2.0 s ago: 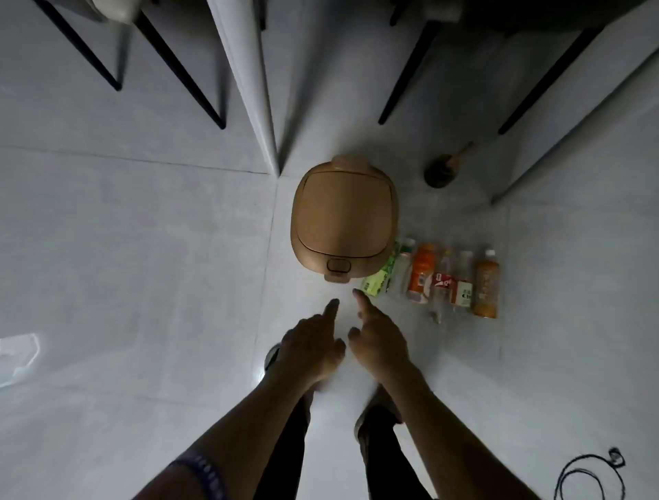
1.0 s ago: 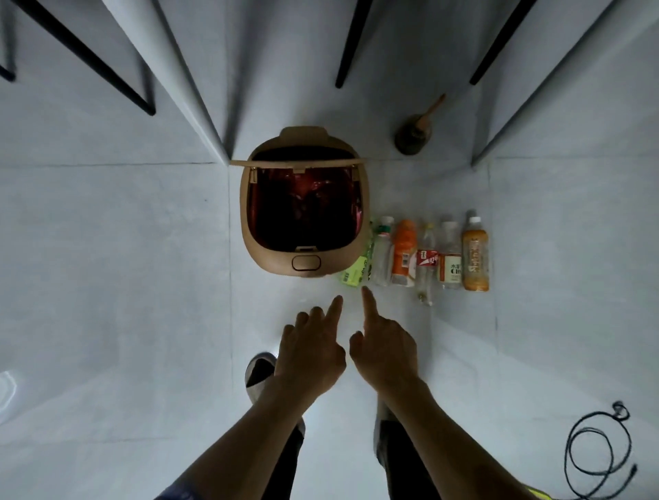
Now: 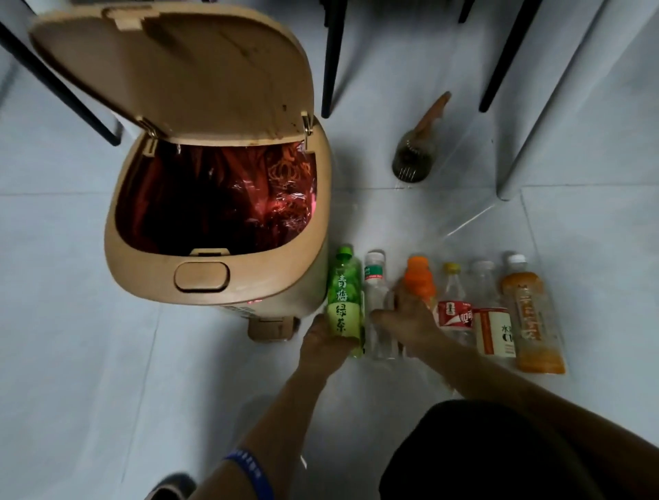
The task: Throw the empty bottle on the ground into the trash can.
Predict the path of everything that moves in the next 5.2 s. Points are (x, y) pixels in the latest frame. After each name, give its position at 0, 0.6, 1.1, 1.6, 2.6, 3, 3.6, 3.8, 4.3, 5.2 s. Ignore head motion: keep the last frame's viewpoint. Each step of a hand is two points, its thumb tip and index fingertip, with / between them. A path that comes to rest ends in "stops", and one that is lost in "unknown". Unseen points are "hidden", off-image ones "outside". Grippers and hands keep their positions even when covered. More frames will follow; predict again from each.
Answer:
green tea bottle: (345, 299) (397, 272) (256, 200) (280, 196) stops
clear bottle with white label and green neck band: (379, 304) (436, 314) (372, 110) (285, 229) (285, 229) (285, 229) (285, 229) (285, 229) (285, 229) hidden
orange bottle with orange cap: (419, 292) (419, 292) (419, 292) (419, 292) (421, 320) (421, 262) (137, 211) (137, 211) (137, 211) hidden
clear bottle with red label and yellow cap: (454, 318) (454, 318) (454, 318) (453, 327) (452, 342) (448, 207) (388, 58) (346, 64) (258, 210) (258, 210)
left hand: (364, 346)/(348, 326) (428, 347)/(412, 297) (197, 292)/(217, 237) (19, 29)/(25, 24) (442, 343)/(421, 329) (432, 346)/(409, 263) (151, 253)/(132, 149) (167, 253)/(166, 195) (179, 228)/(161, 173) (279, 220)/(290, 185)
right hand: (369, 314)/(378, 304) (410, 279)/(392, 274) (370, 140)/(347, 81) (274, 140)/(315, 63) (443, 333)/(459, 332) (435, 258)/(429, 239) (363, 107)/(376, 54) (306, 129)/(327, 43) (343, 162)/(371, 119) (317, 195)/(309, 202)

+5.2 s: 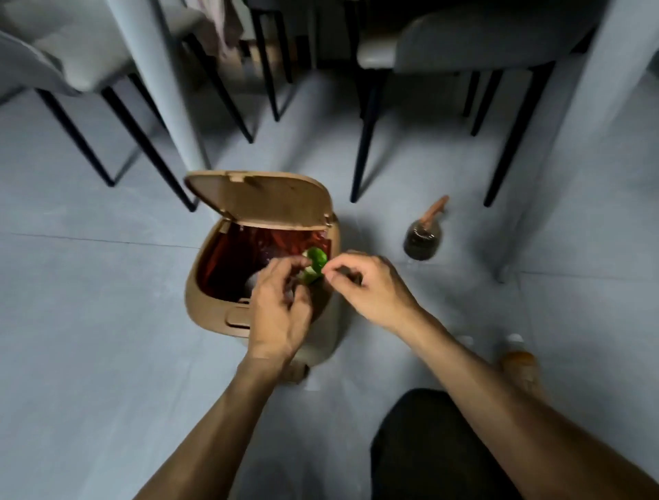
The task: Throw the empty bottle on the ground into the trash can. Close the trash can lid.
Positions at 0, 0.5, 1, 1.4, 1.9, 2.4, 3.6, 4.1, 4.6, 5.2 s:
brown trash can lid: (264, 199) (264, 199) (264, 199) (264, 199) (264, 199) (264, 199) (264, 199) (264, 199) (279, 254) (288, 252)
clear C100 bottle with cream label: (465, 344) (484, 396) (435, 336) (173, 256) (243, 264) (253, 277) (259, 285) (257, 283) hidden hidden
amber-label bottle with white cap: (521, 368) (532, 386) (492, 305) (314, 255) (265, 259) (263, 240) (265, 258) (263, 256) hidden hidden
left hand: (302, 287)/(312, 265) (478, 403)/(461, 390) (448, 345)/(421, 323) (212, 266)/(188, 237) (267, 282)/(260, 254) (266, 299)/(269, 258) (245, 286)/(255, 280) (183, 201)/(180, 182) (222, 279)/(206, 264) (219, 270)/(204, 249)
right hand: (328, 274)/(323, 277) (503, 413)/(539, 399) (486, 373)/(474, 313) (342, 273)/(361, 236) (283, 284)/(288, 241) (281, 257)/(300, 227) (289, 270)/(297, 247) (303, 175)/(304, 151) (285, 304)/(290, 283) (314, 288)/(334, 261)

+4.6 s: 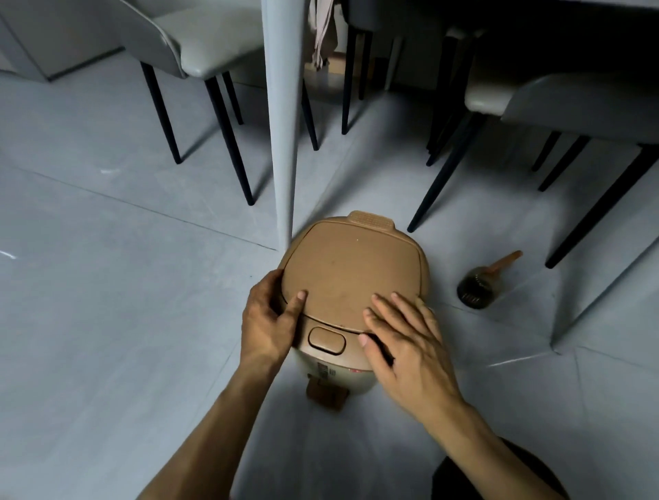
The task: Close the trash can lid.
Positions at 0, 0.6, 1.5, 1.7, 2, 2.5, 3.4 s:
left hand: (305, 292)/(288, 271) (303, 281)/(289, 256) (294, 294)/(281, 265) (293, 293)/(280, 265) (286, 282)/(274, 267) (273, 224)/(277, 195) (314, 310)/(294, 268)
right hand: (368, 333)/(371, 311) (397, 323)/(414, 298) (332, 347)/(342, 306) (330, 360)/(340, 310) (331, 359)/(349, 302) (364, 314)/(371, 274) (395, 319)/(416, 286)

